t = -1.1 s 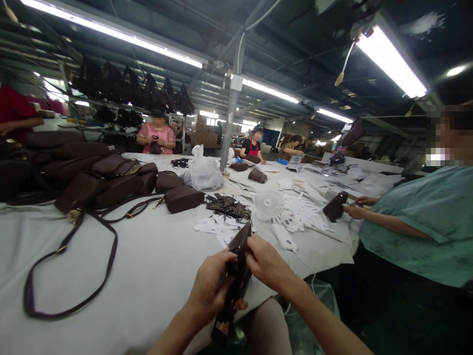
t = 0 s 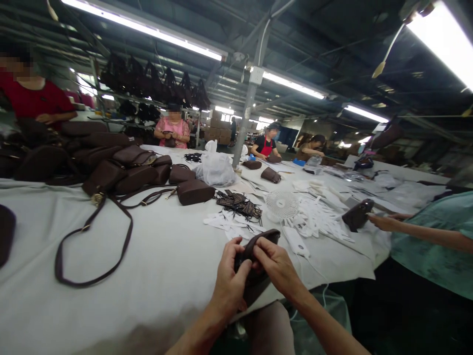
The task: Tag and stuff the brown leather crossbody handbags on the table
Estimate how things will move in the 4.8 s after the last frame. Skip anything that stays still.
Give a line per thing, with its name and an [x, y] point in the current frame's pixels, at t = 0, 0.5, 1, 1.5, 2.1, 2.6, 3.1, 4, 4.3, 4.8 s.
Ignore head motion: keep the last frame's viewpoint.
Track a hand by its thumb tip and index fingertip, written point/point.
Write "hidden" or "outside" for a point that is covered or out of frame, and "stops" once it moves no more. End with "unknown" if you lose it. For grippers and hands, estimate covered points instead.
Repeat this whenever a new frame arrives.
brown leather handbag with black hang tag: [253, 266] [254, 273] [257, 268] [251, 261] [242, 266] [250, 266] [240, 264] [228, 274] [226, 275] [242, 270]
left hand: [245, 266]/[248, 257] [241, 266]/[246, 248] [254, 280]/[249, 249] [236, 262]/[242, 248] [228, 254]/[239, 228] [232, 250]/[230, 251] [213, 234]/[206, 243] [207, 269]/[203, 261] [218, 275]/[222, 253] [243, 282]/[247, 263]
right hand: [252, 248]/[251, 257] [255, 247]/[256, 257] [257, 246]/[260, 259] [235, 253]/[233, 262] [249, 254]/[244, 242] [244, 250]/[246, 254] [234, 242]/[236, 247] [220, 243]/[219, 249] [236, 248]/[228, 245] [249, 254]/[242, 248]

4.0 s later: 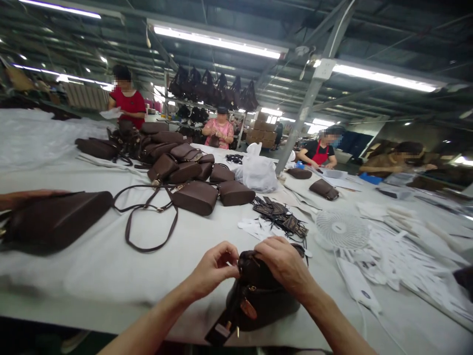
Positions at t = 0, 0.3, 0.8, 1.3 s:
brown leather handbag with black hang tag: [264, 289] [262, 290] [282, 291] [303, 301]
left hand: [242, 275]/[238, 264] [252, 285]/[259, 263] [281, 305]/[288, 285] [315, 332]/[324, 315]
right hand: [258, 251]/[256, 258] [277, 263]/[266, 257] [293, 277]/[285, 267] [335, 321]/[336, 313]

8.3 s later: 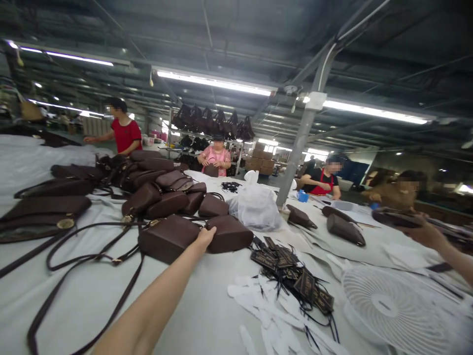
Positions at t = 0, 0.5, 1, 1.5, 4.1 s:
brown leather crossbody handbag: hidden [237, 243] [232, 350] outside outside

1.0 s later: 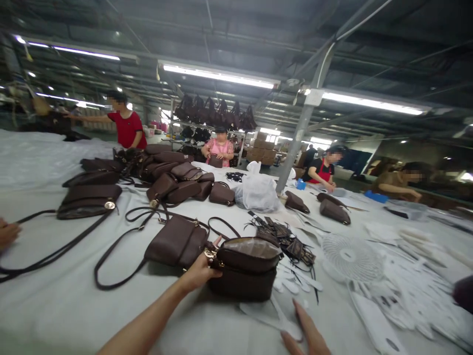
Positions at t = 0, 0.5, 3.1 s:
brown leather crossbody handbag: [245, 269] [245, 282] [226, 287]
left hand: [219, 275]/[226, 243] [214, 286]/[224, 241] unknown
right hand: [287, 327]/[290, 301] [276, 278]/[271, 261] [311, 245]/[319, 255]

